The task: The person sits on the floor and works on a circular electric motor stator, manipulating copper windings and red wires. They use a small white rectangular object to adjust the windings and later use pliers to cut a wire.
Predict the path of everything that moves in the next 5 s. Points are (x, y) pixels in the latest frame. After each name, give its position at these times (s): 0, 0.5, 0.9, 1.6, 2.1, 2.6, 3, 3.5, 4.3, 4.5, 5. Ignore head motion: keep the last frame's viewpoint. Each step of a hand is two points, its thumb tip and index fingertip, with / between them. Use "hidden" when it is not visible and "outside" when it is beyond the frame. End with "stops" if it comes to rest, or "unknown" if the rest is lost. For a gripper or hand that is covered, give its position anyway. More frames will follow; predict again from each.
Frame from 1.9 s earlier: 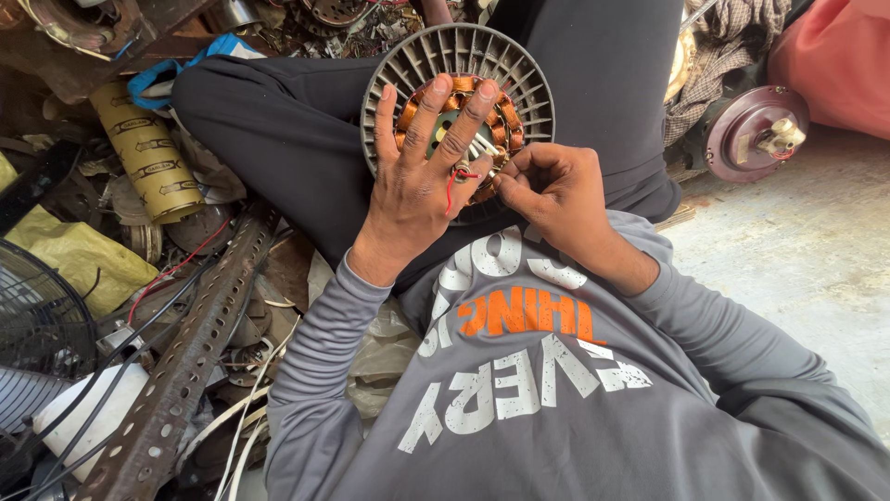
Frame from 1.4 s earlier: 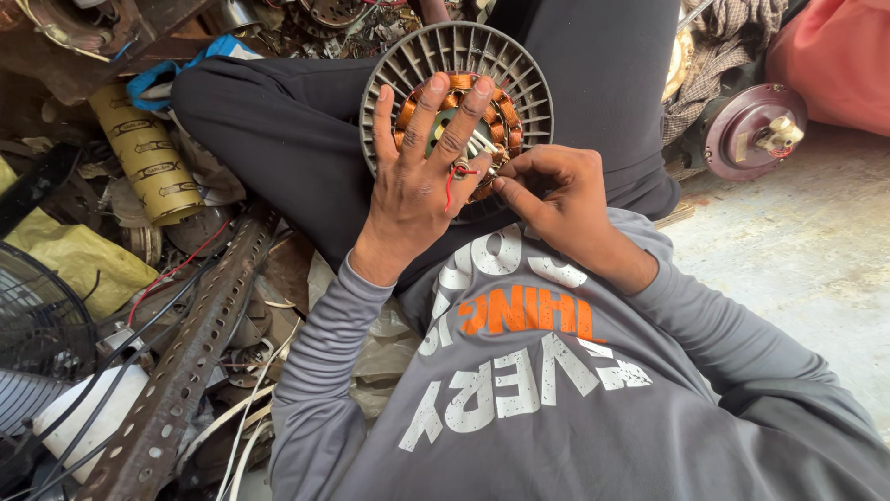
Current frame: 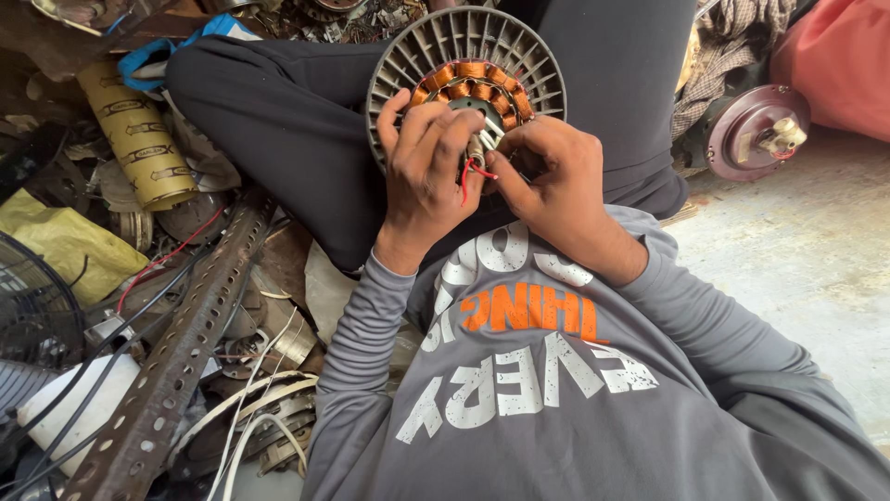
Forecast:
motor stator with copper windings: (470, 122) (476, 111) (466, 109) (461, 106) (450, 95) (454, 101) (451, 119) (449, 128) (449, 126) (448, 124) (427, 127)
left hand: (487, 144)/(475, 106) (484, 129)/(483, 103) (474, 126)/(471, 108) (455, 135)/(460, 96) (456, 95)/(449, 75) (456, 103)/(457, 92) (460, 119)/(461, 107) (448, 133)/(447, 115) (446, 117)/(444, 114) (420, 118)/(432, 100) (454, 178)/(449, 139)
right hand: (490, 154)/(505, 153) (499, 151)/(512, 150) (492, 152)/(504, 150) (478, 138)/(488, 127) (471, 117)/(484, 111) (472, 115)/(485, 111) (465, 122)/(476, 123) (466, 140)/(479, 141) (472, 178)/(490, 159) (476, 167)/(488, 158) (465, 175)/(475, 170)

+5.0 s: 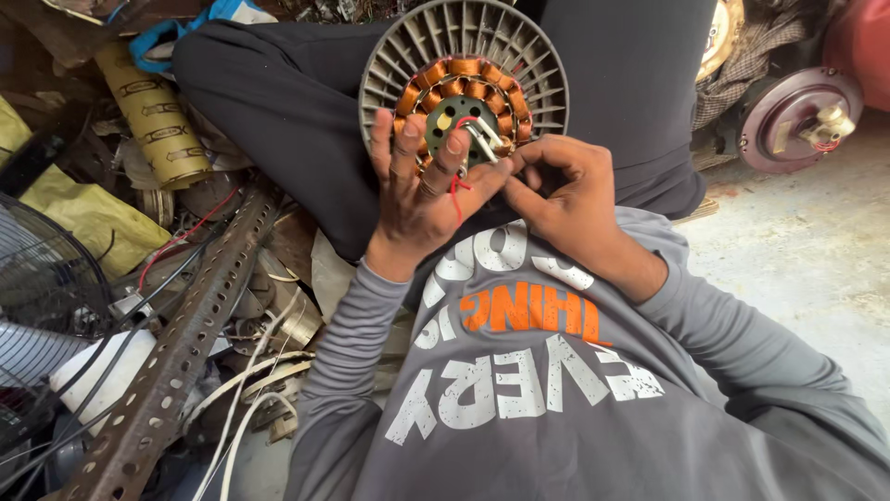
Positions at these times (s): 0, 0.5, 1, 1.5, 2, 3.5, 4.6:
motor stator with copper windings: (463, 121) (459, 120) (460, 113) (462, 111) (463, 110) (461, 107) (472, 105)
left hand: (489, 174)/(486, 135) (481, 157)/(473, 127) (484, 151)/(486, 122) (491, 142)/(492, 119) (493, 144)/(488, 108) (493, 141)/(494, 103) (501, 133)/(504, 118)
right hand: (502, 174)/(514, 169) (497, 178)/(501, 169) (497, 171)/(494, 160) (502, 162)/(503, 150) (504, 162)/(501, 157) (505, 152)/(500, 151) (508, 157)/(516, 151)

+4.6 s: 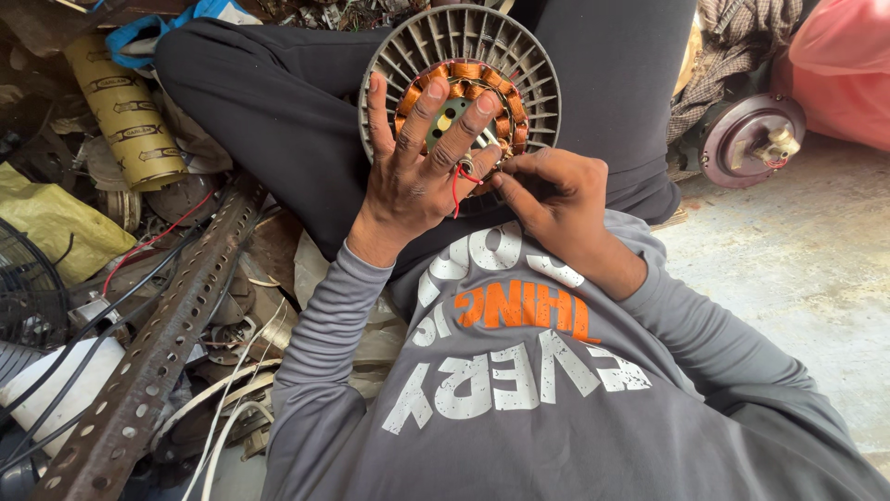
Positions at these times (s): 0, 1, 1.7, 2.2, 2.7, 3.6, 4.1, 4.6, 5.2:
motor stator with copper windings: (462, 124) (470, 123) (472, 122) (475, 120) (477, 114) (474, 114) (476, 114) (478, 135) (477, 137)
left hand: (489, 151)/(493, 137) (503, 151)/(506, 133) (506, 159)/(510, 152) (513, 157)/(511, 151) (508, 144)/(522, 114) (505, 147)/(505, 145) (463, 99)/(459, 66) unknown
right hand: (496, 175)/(504, 168) (511, 173)/(514, 171) (513, 167)/(519, 168) (515, 169)/(519, 163) (514, 168)/(523, 164) (508, 172)/(520, 153) (488, 144)/(504, 132) (499, 135)/(513, 138) (494, 141)/(505, 148)

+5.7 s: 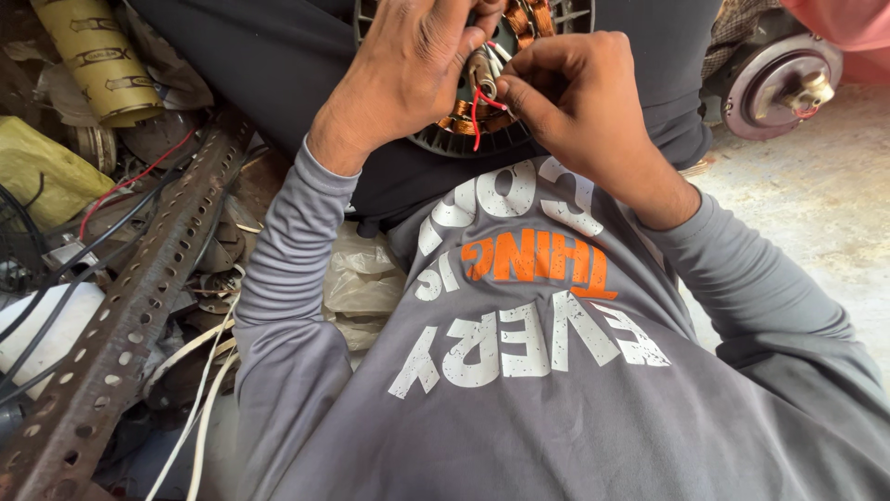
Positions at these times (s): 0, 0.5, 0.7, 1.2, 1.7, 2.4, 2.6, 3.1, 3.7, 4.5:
motor stator with copper windings: (478, 61) (491, 45) (481, 39) outside outside outside outside outside outside outside
right hand: (503, 80)/(513, 84) (527, 72)/(530, 63) (548, 66)/(546, 43) (536, 42)/(493, 61) (534, 32)/(501, 30) (542, 9)/(509, 26) (541, 6)/(507, 35) (534, 7)/(503, 29) (522, 12)/(496, 23) (523, 25)/(488, 23)

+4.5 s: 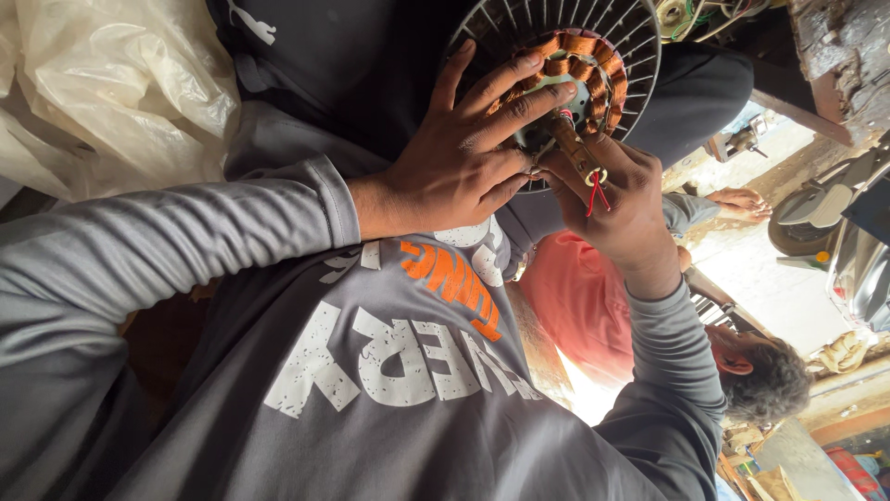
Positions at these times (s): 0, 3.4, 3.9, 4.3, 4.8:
motor stator with copper windings: (559, 97) (503, 138) (504, 127) (507, 123) (512, 112)
right hand: (546, 178)/(546, 158) (511, 159)/(511, 172) (488, 171)/(500, 171) (490, 163)/(498, 168) (505, 158)/(520, 155)

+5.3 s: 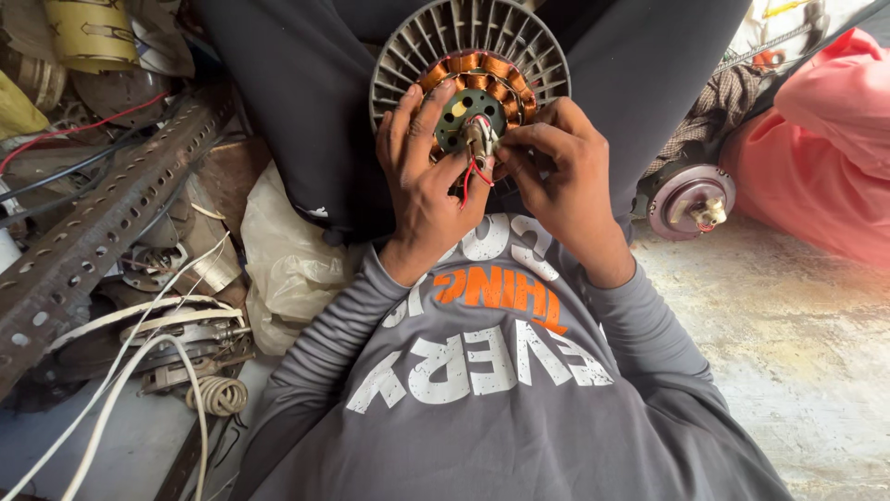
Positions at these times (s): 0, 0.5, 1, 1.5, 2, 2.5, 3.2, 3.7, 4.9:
motor stator with copper windings: (471, 116) (485, 109) (495, 109) (499, 107) (501, 108) (503, 115) (503, 115) (507, 116) (499, 126)
left hand: (488, 159)/(485, 136) (481, 157)/(479, 143) (509, 155)/(498, 138) (508, 152)/(505, 140) (492, 159)/(477, 141) (501, 158)/(510, 128) (509, 161)/(506, 146) (527, 188)/(535, 168) (485, 155)/(505, 98)
right hand: (503, 149)/(509, 134) (517, 145)/(520, 127) (532, 153)/(524, 133) (547, 135)/(543, 118) (544, 141)/(546, 121) (545, 140)/(548, 123) (524, 124)/(527, 111) (519, 153)/(525, 116) (523, 167)/(526, 129)

